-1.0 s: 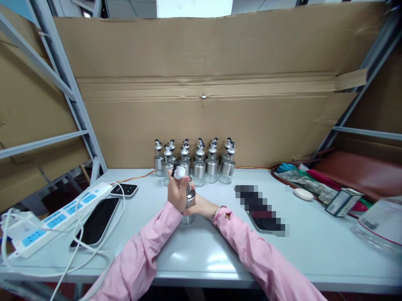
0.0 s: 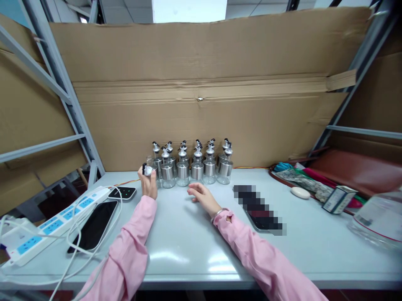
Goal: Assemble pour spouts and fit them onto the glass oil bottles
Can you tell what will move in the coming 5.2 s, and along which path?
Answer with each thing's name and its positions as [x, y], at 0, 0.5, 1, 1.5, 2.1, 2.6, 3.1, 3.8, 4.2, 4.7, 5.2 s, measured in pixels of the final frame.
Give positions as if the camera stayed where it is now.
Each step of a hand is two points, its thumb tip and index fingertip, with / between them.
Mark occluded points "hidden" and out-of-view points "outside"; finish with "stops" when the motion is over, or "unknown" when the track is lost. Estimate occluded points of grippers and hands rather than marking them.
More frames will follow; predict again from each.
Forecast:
steel pour spout: [148, 170] [153, 171] [180, 189] [190, 199] [191, 198] [184, 193] [185, 192] [188, 194] [189, 196] stops
black spout lever: [144, 168] [151, 168] [187, 184] [197, 191] [199, 191] [199, 196] [196, 196] [195, 196] hidden hidden hidden
left hand: [153, 170]/[146, 166] [158, 173]/[152, 166] [183, 192]/[180, 190] [195, 202]/[191, 199] [192, 199]/[191, 202] [188, 193]/[182, 199] [190, 192]/[187, 193] [190, 195]/[191, 194] [191, 199]/[192, 197] [193, 195]/[194, 194] [194, 196]/[195, 195]
right hand: [188, 190]/[189, 187] [191, 189]/[192, 187] [192, 187]/[192, 183] [190, 191]/[191, 191] [199, 184]/[196, 191] [202, 191]/[198, 191] [200, 198]/[197, 198] [198, 197]/[193, 197] [192, 194]/[192, 198] [194, 190]/[196, 199] [193, 189]/[199, 199]

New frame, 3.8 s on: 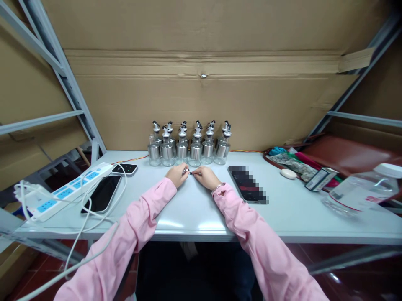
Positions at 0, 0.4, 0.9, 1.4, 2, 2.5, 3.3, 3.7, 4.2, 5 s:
round black spout stopper: hidden hidden hidden hidden hidden hidden [192, 168] [192, 168] [188, 170] [183, 173]
left hand: [188, 172]/[188, 171] [188, 175]/[190, 174] [191, 172]/[191, 171] [192, 173]/[192, 172] [191, 176]/[191, 175] [188, 177]/[191, 171] [186, 167]/[186, 161] [191, 173]/[191, 164] [189, 174]/[191, 166] [180, 179]/[186, 177]
right hand: [195, 174]/[190, 174] [190, 171]/[189, 174] [191, 168]/[194, 175] [191, 166]/[196, 175] [191, 171]/[192, 177] [197, 164]/[196, 165] [189, 171]/[188, 164] [189, 170]/[193, 169] [190, 173]/[193, 170] [182, 177]/[179, 176]

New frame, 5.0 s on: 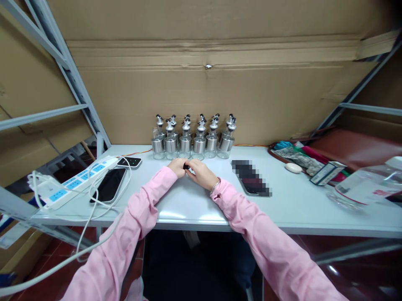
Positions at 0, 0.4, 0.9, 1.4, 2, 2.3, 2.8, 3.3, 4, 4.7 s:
left hand: [184, 172]/[189, 170] [187, 171]/[190, 167] [186, 165]/[191, 154] [180, 182]/[181, 176] [185, 169]/[186, 164] stops
right hand: [186, 170]/[183, 168] [186, 166]/[182, 163] [187, 165]/[189, 164] [182, 173]/[181, 173] [185, 169]/[190, 169] [186, 167]/[194, 172] [187, 167]/[194, 171] [188, 167]/[189, 167] [185, 169]/[190, 171] [188, 168]/[190, 167]

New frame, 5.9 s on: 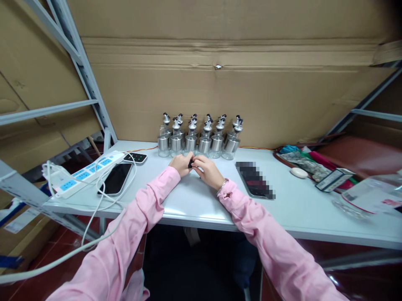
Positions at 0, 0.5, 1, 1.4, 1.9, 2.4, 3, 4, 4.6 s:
steel pour spout: hidden hidden [181, 158] [184, 158] [183, 160] [182, 162] [187, 163] stops
round black spout stopper: [191, 163] [189, 161] [184, 181] stops
left hand: [192, 166]/[192, 159] [190, 164]/[191, 158] [185, 165]/[184, 156] [185, 166]/[187, 157] [191, 163]/[184, 170] [182, 163]/[182, 159] [183, 165]/[185, 163] stops
right hand: [193, 166]/[190, 169] [195, 164]/[189, 168] [189, 178]/[181, 169] [203, 172]/[196, 171] [208, 170]/[202, 175] [207, 169]/[199, 166] [205, 182]/[205, 180] [201, 176]/[199, 175] [206, 169]/[201, 166]

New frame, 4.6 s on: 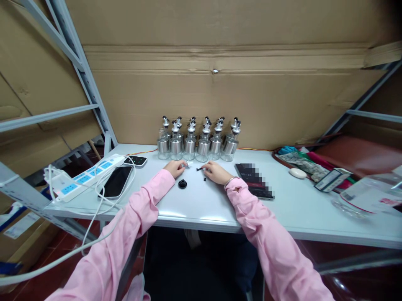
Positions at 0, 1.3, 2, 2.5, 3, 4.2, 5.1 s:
steel pour spout with black stopper: [175, 127] [175, 127] [176, 129] [175, 133] [195, 147] [199, 159] [200, 162]
left hand: [184, 169]/[186, 167] [177, 155]/[173, 143] [181, 153]/[178, 144] [182, 154]/[172, 146] [179, 155]/[181, 145] [179, 153]/[188, 148] [178, 149]/[187, 145]
right hand: [206, 171]/[201, 168] [201, 181]/[203, 182] [205, 185]/[205, 181] [210, 181]/[213, 178] [203, 175]/[207, 180] [199, 163]/[200, 165] [201, 160]/[200, 167]

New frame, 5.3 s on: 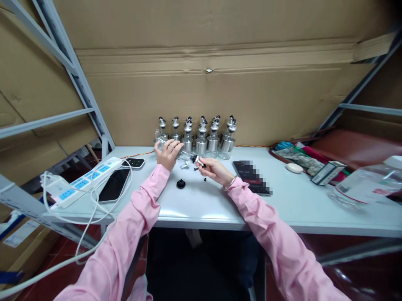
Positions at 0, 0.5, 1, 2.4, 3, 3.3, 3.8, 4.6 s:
steel pour spout with black stopper: [198, 161] [198, 158] [212, 149] [201, 163] [201, 161] [199, 165] [196, 165] [192, 164]
left hand: [175, 151]/[184, 144] [176, 154]/[183, 143] [182, 156]/[173, 141] [182, 166]/[192, 167] [180, 161]/[184, 163] [182, 161]/[186, 164] [194, 167]/[194, 156] [191, 170]/[190, 168]
right hand: [199, 158]/[197, 166] [199, 156]/[197, 163] [213, 147]/[210, 152] [202, 162]/[201, 166] [203, 160]/[203, 166] [200, 165]/[203, 170] [198, 166]/[199, 170] [192, 169]/[192, 158]

